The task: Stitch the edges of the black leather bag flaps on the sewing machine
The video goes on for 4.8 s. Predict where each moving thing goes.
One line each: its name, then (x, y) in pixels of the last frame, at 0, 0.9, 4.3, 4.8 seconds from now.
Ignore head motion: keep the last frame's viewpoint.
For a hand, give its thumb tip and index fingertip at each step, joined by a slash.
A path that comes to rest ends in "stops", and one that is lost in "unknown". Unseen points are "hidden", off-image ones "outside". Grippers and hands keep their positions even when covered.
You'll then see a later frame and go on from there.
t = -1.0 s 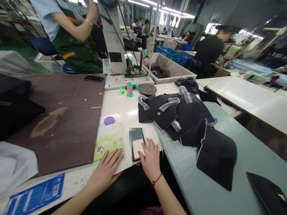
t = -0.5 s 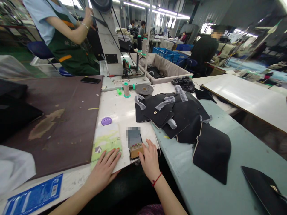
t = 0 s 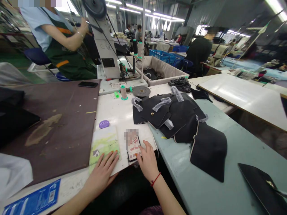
left hand: (117, 171)/(119, 156) (117, 171)/(119, 156) (117, 173)/(119, 157) (127, 143)/(128, 135)
right hand: (139, 153)/(139, 146) (133, 158)/(134, 149) unknown

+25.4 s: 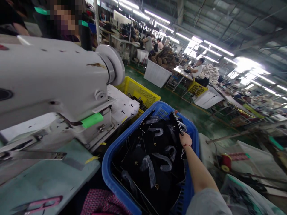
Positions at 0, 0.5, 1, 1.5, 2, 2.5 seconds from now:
stack of black leather bag flaps with wrapped handles: (178, 127) (195, 157) hidden hidden hidden hidden
right hand: (180, 134)/(181, 133) (214, 168)/(210, 160) unknown

